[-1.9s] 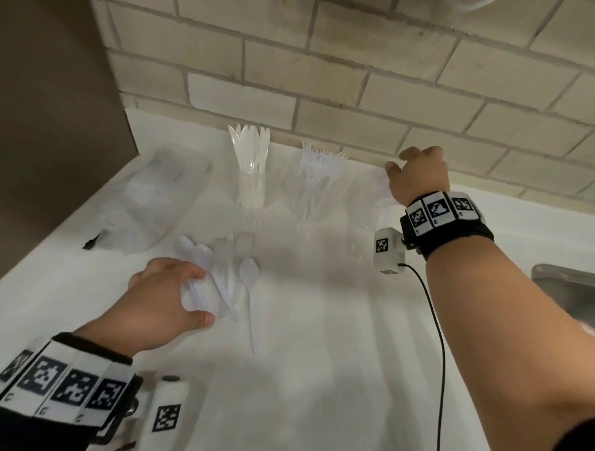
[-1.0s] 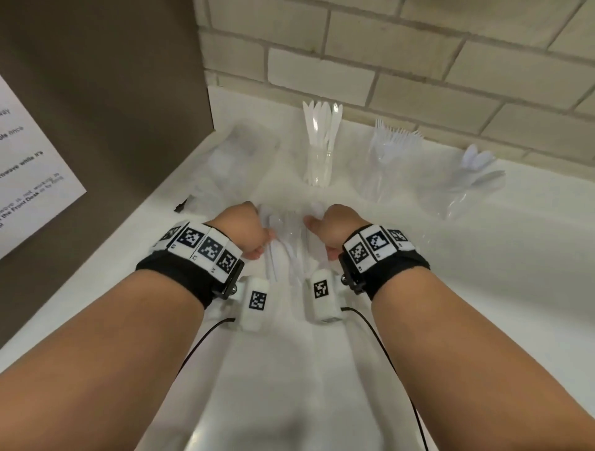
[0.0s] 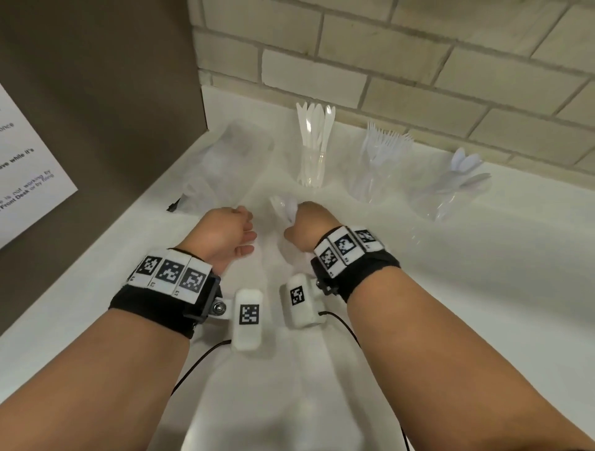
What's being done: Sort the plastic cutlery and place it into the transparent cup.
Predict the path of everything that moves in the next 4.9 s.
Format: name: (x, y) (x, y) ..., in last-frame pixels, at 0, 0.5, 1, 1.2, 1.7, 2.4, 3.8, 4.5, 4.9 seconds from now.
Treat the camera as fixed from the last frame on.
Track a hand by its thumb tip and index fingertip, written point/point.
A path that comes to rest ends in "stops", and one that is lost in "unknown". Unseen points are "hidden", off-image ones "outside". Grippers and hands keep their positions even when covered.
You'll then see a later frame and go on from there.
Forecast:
small bunch of white plastic cutlery, mostly spoons: (284, 210) (314, 153) (306, 160) (312, 156) (270, 162) (266, 194) (268, 202) (276, 205) (278, 212)
white plastic knife: hidden (300, 122) (284, 145) (297, 141) hidden hidden (317, 156) (344, 132) (344, 132)
left hand: (245, 211)/(256, 218) (265, 194)/(308, 220) (263, 177)/(302, 180) (282, 163)/(305, 186) (300, 161)/(305, 181) (297, 191)/(280, 208) (296, 191)/(277, 217) (292, 188)/(306, 209) (299, 203)/(311, 216)
right hand: (287, 222)/(293, 236) (278, 162)/(284, 150) (268, 185)/(273, 185) (267, 199)/(277, 203) (258, 238)/(265, 228) (280, 144)/(281, 146) (309, 118)/(314, 125) (307, 175)/(315, 180) (300, 168)/(308, 149)

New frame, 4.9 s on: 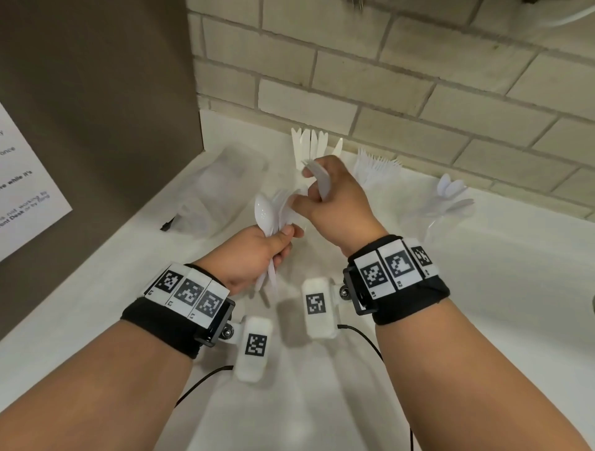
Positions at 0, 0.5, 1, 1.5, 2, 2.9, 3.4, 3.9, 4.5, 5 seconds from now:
small bunch of white plastic cutlery, mostly spoons: (271, 234) (279, 238) (286, 241) (275, 237) (275, 224) (330, 228) (371, 224) (463, 181) hidden hidden
few white plastic forks: (318, 179) (315, 177) (319, 191) (410, 123) (370, 166) hidden hidden hidden hidden hidden
translucent bag with black zipper: (218, 191) (218, 191) (218, 191) (218, 191) (218, 191) (218, 191) (218, 191) (218, 191) (232, 179) (296, 249)
left hand: (291, 225)/(303, 239) (299, 234)/(310, 249) (309, 241)/(311, 255) (295, 225)/(301, 243) (292, 215)/(297, 232) (359, 271)/(358, 256) (346, 234)/(346, 261) (263, 222)/(252, 190) (233, 233)/(228, 226) (301, 293)/(314, 300)
right hand: (293, 193)/(301, 175) (304, 178)/(301, 178) (302, 197)/(307, 195) (413, 103)/(420, 88) (376, 153)/(386, 140) (312, 226)/(328, 205) (359, 210)/(366, 207) (493, 143)/(498, 131) (417, 173)/(434, 155) (293, 250)/(299, 226)

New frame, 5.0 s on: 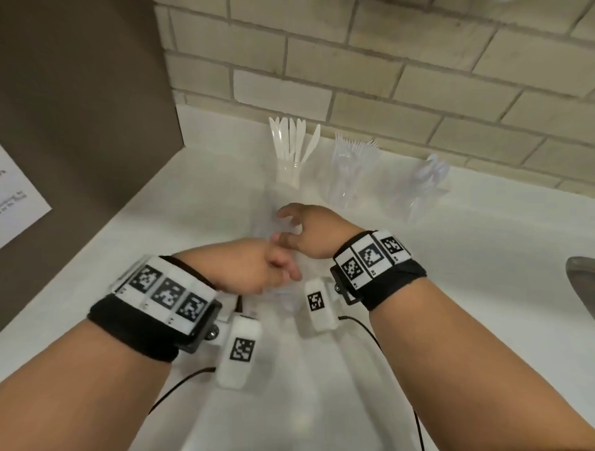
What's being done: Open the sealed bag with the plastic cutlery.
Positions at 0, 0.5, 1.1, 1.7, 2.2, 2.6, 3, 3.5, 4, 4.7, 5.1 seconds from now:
translucent bag with black zipper: (277, 232) (282, 262) (304, 269) (326, 247) (359, 219) (353, 190) (325, 189) (320, 202) (312, 191) (347, 201) (322, 175)
large bunch of mixed white plastic cutlery: hidden (279, 275) (285, 290) (295, 312) (316, 288) (321, 286) (313, 282) (328, 286) (283, 285) hidden hidden
left hand: (285, 275)/(299, 280) (264, 258)/(278, 244) (311, 236)/(320, 187) (294, 140)/(312, 136) (335, 140)/(317, 118) (314, 77)/(303, 45) (288, 62)/(274, 9) (292, 51)/(274, 11) (178, 37)/(214, 16) (324, 85)/(328, 85) (267, 108)/(302, 94)
right hand: (276, 235)/(281, 211) (285, 276)/(293, 227) (329, 187)/(349, 170) (386, 164)/(394, 161) (441, 122)/(461, 98) (464, 66)/(479, 26) (332, 49)/(316, 37) (290, 48)/(297, 51) (480, 95)/(463, 99) (354, 64)/(368, 149) (357, 85)/(337, 98)

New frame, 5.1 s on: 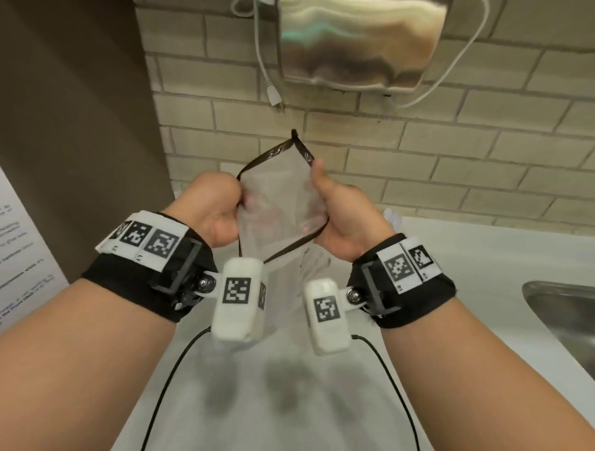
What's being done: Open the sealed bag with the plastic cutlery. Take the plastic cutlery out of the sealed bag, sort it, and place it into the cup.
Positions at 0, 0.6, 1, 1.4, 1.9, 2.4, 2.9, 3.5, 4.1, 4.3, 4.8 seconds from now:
translucent bag with black zipper: (283, 237) (286, 273) (284, 295) (287, 315) (287, 319) (281, 332) (285, 339) (268, 329) (256, 334) (251, 337) (250, 341)
large bunch of mixed white plastic cutlery: hidden hidden hidden (290, 386) (287, 369) (282, 380) (272, 357) (262, 333) (249, 328) stops
left hand: (244, 196)/(266, 185) (260, 243)/(276, 232) (256, 265)/(270, 264) (266, 273)/(281, 275) (258, 281)/(270, 272) (263, 340)/(283, 292) (256, 323)/(279, 278) (253, 348)/(257, 287) (225, 348)/(237, 297) stops
right hand: (302, 177)/(292, 183) (314, 282)/(302, 233) (302, 263)/(289, 255) (315, 289)/(306, 266) (318, 310)/(312, 272) (287, 323)/(269, 291) (285, 334)/(276, 327) (275, 321)/(275, 293) (255, 342)/(258, 313) (250, 357)/(254, 316) (251, 352)/(256, 332)

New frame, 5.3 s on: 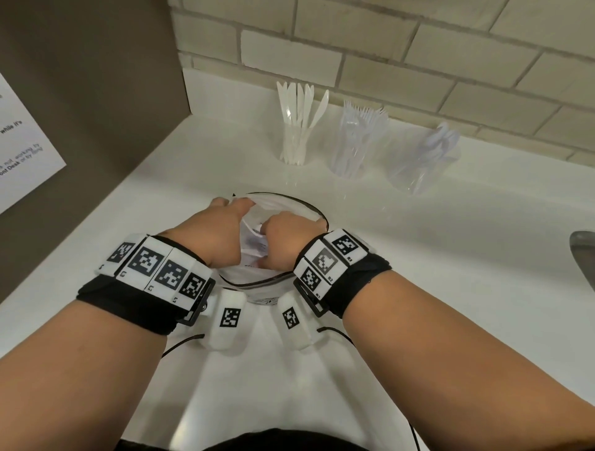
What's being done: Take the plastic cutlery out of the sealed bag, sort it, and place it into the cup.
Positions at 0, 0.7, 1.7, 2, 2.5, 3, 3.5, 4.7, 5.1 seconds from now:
translucent bag with black zipper: (265, 253) (269, 247) (300, 252) (281, 247) (291, 252) (317, 258) (307, 259) (304, 258) (301, 264)
large bunch of mixed white plastic cutlery: (254, 242) (261, 238) (288, 240) (280, 235) (287, 223) (295, 223) (291, 241) (291, 236) (291, 236)
left hand: (230, 252)/(251, 204) (229, 237)/(254, 199) (275, 251)/(288, 215) (239, 228)/(265, 196) (249, 219)/(258, 214) (282, 240)/(291, 235) (264, 250)/(283, 221) (264, 243)/(274, 206) (268, 251)/(277, 214)
right hand: (256, 261)/(266, 243) (271, 257)/(275, 238) (285, 259)/(295, 249) (295, 255)/(292, 240) (304, 247)/(296, 224) (307, 253)/(303, 235) (313, 259)/(312, 241) (300, 251)/(314, 247) (303, 256)/(319, 251)

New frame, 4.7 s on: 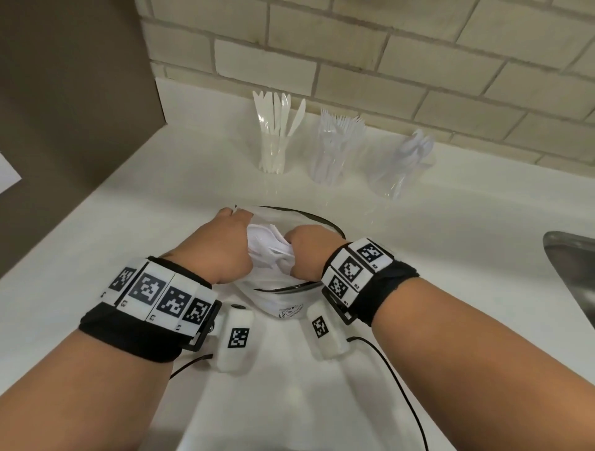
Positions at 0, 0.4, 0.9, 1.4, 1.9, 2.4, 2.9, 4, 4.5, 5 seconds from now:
translucent bag with black zipper: (281, 270) (277, 276) (275, 277) (291, 276) (277, 278) stops
large bunch of mixed white plastic cutlery: (270, 246) (270, 246) (289, 231) (335, 164) (354, 72) (311, 101) (269, 171) (239, 125) (236, 144) (250, 142)
left hand: (241, 255)/(252, 216) (245, 264)/(254, 224) (252, 276)/(256, 230) (245, 279)/(265, 248) (263, 162)/(310, 198) (260, 173)/(300, 189) (246, 30)/(260, 22) (269, 124)/(264, 136) (259, 142)/(264, 153) (270, 135)/(285, 144)
right hand: (280, 262)/(294, 257) (282, 267)/(299, 261) (292, 255)/(303, 252) (304, 175)/(303, 178) (309, 81)/(321, 68) (266, 127)/(274, 124) (235, 211)/(246, 197) (236, 195)/(241, 188) (260, 112)/(254, 115) (270, 114)/(269, 123)

